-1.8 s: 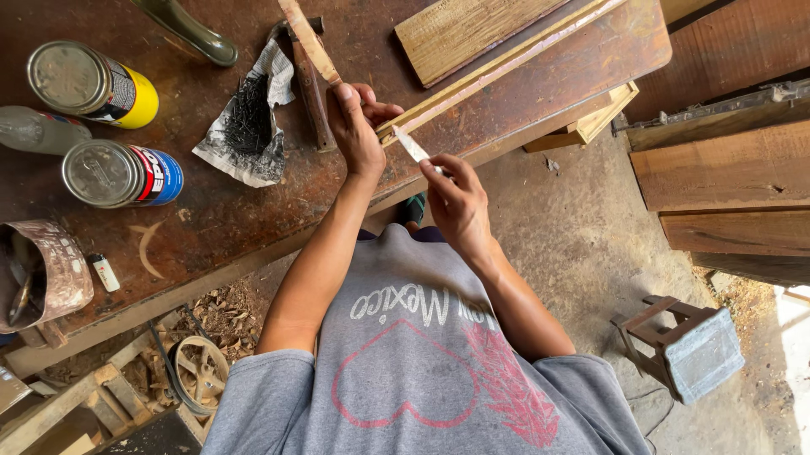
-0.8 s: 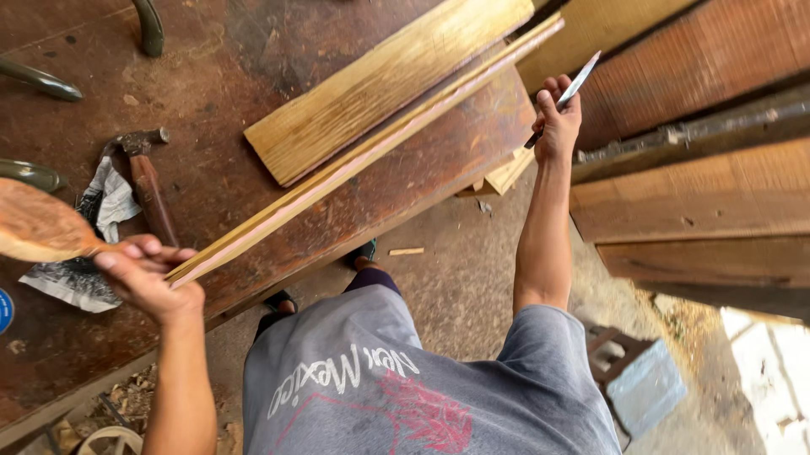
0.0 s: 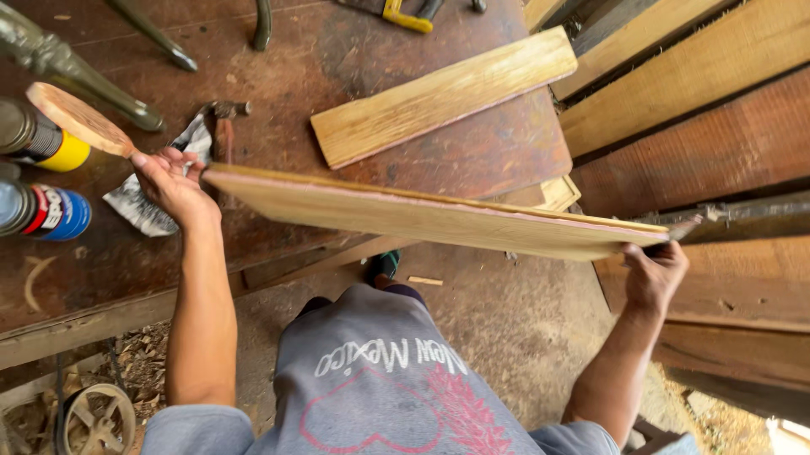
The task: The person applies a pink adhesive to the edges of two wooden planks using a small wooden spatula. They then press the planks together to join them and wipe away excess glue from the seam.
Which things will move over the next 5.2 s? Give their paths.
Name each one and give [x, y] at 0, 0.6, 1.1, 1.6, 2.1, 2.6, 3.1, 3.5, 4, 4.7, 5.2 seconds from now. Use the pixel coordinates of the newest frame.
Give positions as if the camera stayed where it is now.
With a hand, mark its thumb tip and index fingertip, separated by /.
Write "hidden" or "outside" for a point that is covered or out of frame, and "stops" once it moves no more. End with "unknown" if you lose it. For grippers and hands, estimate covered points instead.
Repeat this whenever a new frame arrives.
long grooved wooden plank: [430, 217] [369, 342] outside outside outside [4, 399] [283, 229] [405, 156] [411, 141] [417, 121] [395, 130]
round wooden glue paddle: [78, 119] [111, 267] outside outside outside outside outside [174, 184] [184, 158] [142, 142] [178, 139]
small metal spreading knife: [671, 236] outside outside outside [334, 300] [307, 161] [528, 128] [598, 100] [492, 169] [450, 149] [325, 122]
left hand: [131, 159]/[159, 161] [135, 314]/[139, 310] outside outside outside outside [73, 340]/[56, 335] [240, 222]/[234, 213] [245, 208]/[235, 201] [243, 202]/[220, 181] [258, 202]/[235, 194]
right hand: [628, 243]/[640, 234] outside outside outside [305, 318]/[306, 294] [297, 145]/[285, 143] [523, 110]/[510, 114] [588, 85]/[572, 81] [491, 153]/[485, 129] [455, 134]/[450, 109] [341, 130]/[327, 114]

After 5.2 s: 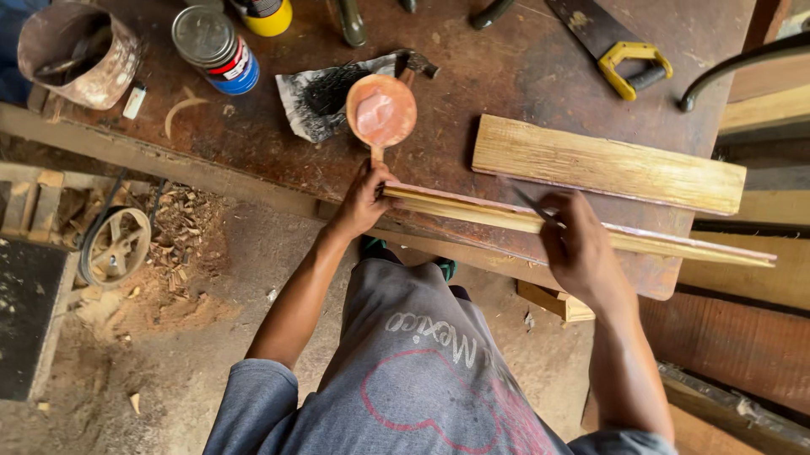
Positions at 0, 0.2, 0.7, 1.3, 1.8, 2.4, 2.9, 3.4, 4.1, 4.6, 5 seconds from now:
long grooved wooden plank: [563, 225] [566, 224] [550, 214] [567, 222] [535, 226] [507, 225] [512, 221] [519, 219] stops
round wooden glue paddle: [381, 111] [378, 111] [382, 111] [393, 111] [405, 124] [384, 129] [386, 124] [394, 125] [398, 129] stops
small metal spreading knife: [537, 207] [426, 143] [376, 121] [685, 204] [736, 304] [733, 297] [761, 311] [784, 314] [752, 313] [772, 313] [740, 308]
left hand: [405, 200]/[393, 182] [405, 204]/[392, 182] [400, 205]/[391, 184] [405, 204]/[399, 185] [397, 200]/[399, 184] [377, 205]/[375, 194] [381, 202]/[373, 191] [386, 204]/[381, 191] [392, 204]/[384, 195] stops
right hand: [544, 222]/[544, 204] [447, 161]/[428, 145] [410, 133]/[388, 124] [688, 214]/[695, 207] [716, 317]/[734, 314] [711, 301]/[730, 298] [738, 328]/[754, 323] [766, 333]/[785, 325] [749, 331]/[758, 321] [749, 329]/[765, 323] [730, 328]/[742, 318]

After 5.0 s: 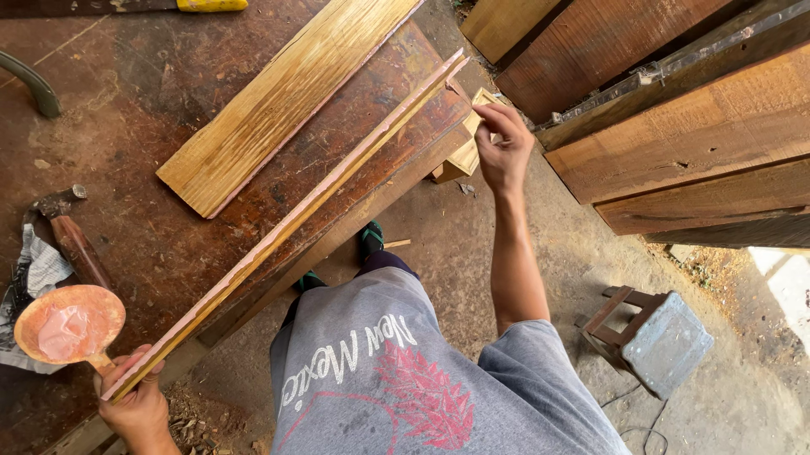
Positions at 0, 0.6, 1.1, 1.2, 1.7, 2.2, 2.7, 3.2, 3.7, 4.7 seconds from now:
long grooved wooden plank: [294, 217] [293, 209] [296, 208] [296, 209] [298, 204] [298, 203] [302, 209] [305, 204] [305, 206] [311, 206]
small metal spreading knife: [466, 100] [467, 87] [439, 123] [460, 111] [430, 110] [441, 102] [446, 119] [415, 140] [422, 135] [407, 161]
left hand: [161, 358]/[147, 358] [159, 356]/[140, 356] [160, 355]/[144, 355] [160, 356]/[143, 355] [163, 354]/[146, 351] [166, 353]/[149, 350] [168, 355]/[148, 353] [169, 354]/[149, 348] [171, 350]/[150, 348] [175, 350]/[155, 350]
right hand: [481, 120]/[474, 107] [484, 113]/[479, 93] [451, 143]/[448, 127] [465, 135]/[461, 117] [442, 144]/[438, 127] [465, 129]/[456, 110] [454, 148]/[447, 130] [425, 164]/[420, 149] [441, 156]/[430, 140] [421, 188]/[414, 171]

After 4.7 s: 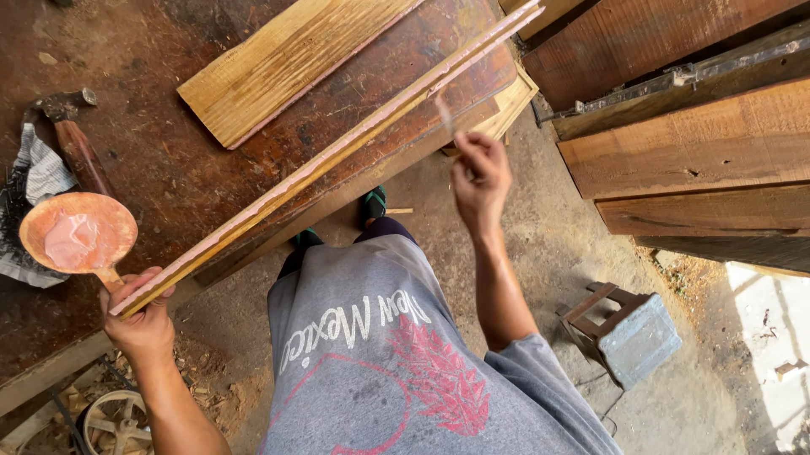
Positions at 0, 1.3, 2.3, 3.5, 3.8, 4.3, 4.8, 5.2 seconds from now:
long grooved wooden plank: [332, 154] [329, 158] [329, 143] [299, 177] [292, 178] [305, 159] [348, 133] [359, 133]
round wooden glue paddle: [78, 233] [82, 230] [78, 223] [136, 204] [142, 203] [122, 199] [113, 204] [114, 209]
small metal spreading knife: [447, 119] [411, 142] [413, 111] [114, 209] [128, 204] [155, 145] [434, 112] [437, 112]
left hand: [174, 281]/[151, 278] [171, 282]/[148, 275] [169, 275]/[148, 269] [208, 264]/[186, 254] [206, 267]/[187, 255] [192, 256]/[174, 244] [203, 258]/[182, 249] [208, 260]/[186, 254]
right hand: [456, 150]/[453, 130] [419, 168]/[414, 146] [422, 149]/[419, 125] [148, 195]/[117, 207] [155, 188]/[130, 199] [197, 134]/[168, 135] [438, 135]/[441, 119] [437, 143]/[439, 126]

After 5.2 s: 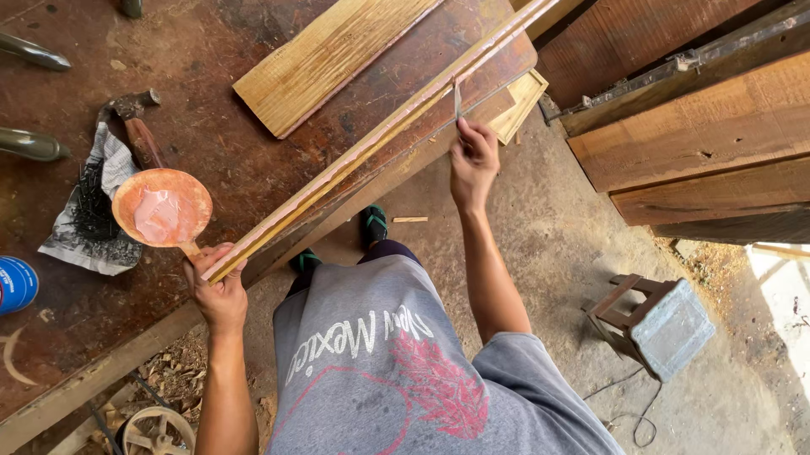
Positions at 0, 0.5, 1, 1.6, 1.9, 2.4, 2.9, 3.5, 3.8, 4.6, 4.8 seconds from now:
round wooden glue paddle: [162, 207] [165, 205] [171, 205] [172, 202] [172, 203] [172, 202] [177, 205] [178, 205] [175, 207] [180, 206] [186, 202]
small metal spreading knife: [458, 109] [475, 109] [485, 90] [460, 120] [443, 114] [456, 116] [418, 158] [407, 157] [426, 131] [398, 162] [390, 174]
right hand: [459, 138]/[461, 122] [493, 126]/[485, 111] [499, 120]/[495, 102] [466, 147]/[465, 130] [467, 143]/[461, 122] [464, 149]/[461, 132] [428, 177]/[424, 158] [416, 183]/[411, 164] [444, 174]/[436, 154] [421, 194]/[409, 175] [416, 185]/[394, 171]

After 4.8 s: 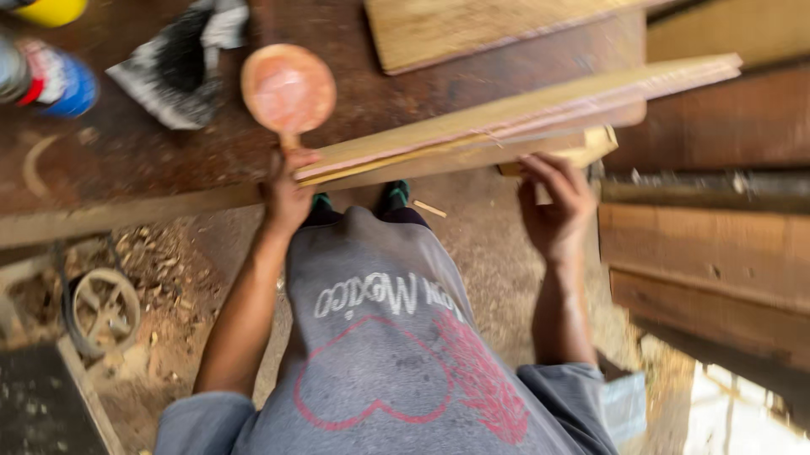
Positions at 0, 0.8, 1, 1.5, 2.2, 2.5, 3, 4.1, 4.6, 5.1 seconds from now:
long grooved wooden plank: [519, 121] [465, 143] [462, 137] [480, 125] [496, 111] [496, 112] [487, 112] [485, 113] [492, 109] [513, 107]
round wooden glue paddle: [289, 88] [291, 100] [296, 102] [284, 90] [279, 81] stops
small metal spreading knife: [513, 154] [299, 82] [307, 88] [399, 69] [481, 147] [518, 128] [470, 157] [449, 155] [466, 137] [437, 165]
left hand: [310, 176]/[313, 157] [313, 185]/[312, 166] [315, 187]/[315, 168] [312, 174]/[316, 154] [332, 162]/[316, 148] stops
right hand: [529, 175]/[522, 152] [339, 70]/[316, 75] [344, 69]/[318, 81] [429, 74]/[424, 64] [481, 175]/[489, 157] [521, 170]/[525, 148] [469, 182]/[470, 168] [463, 186]/[461, 167] [471, 182]/[471, 163] [444, 197]/[441, 176]

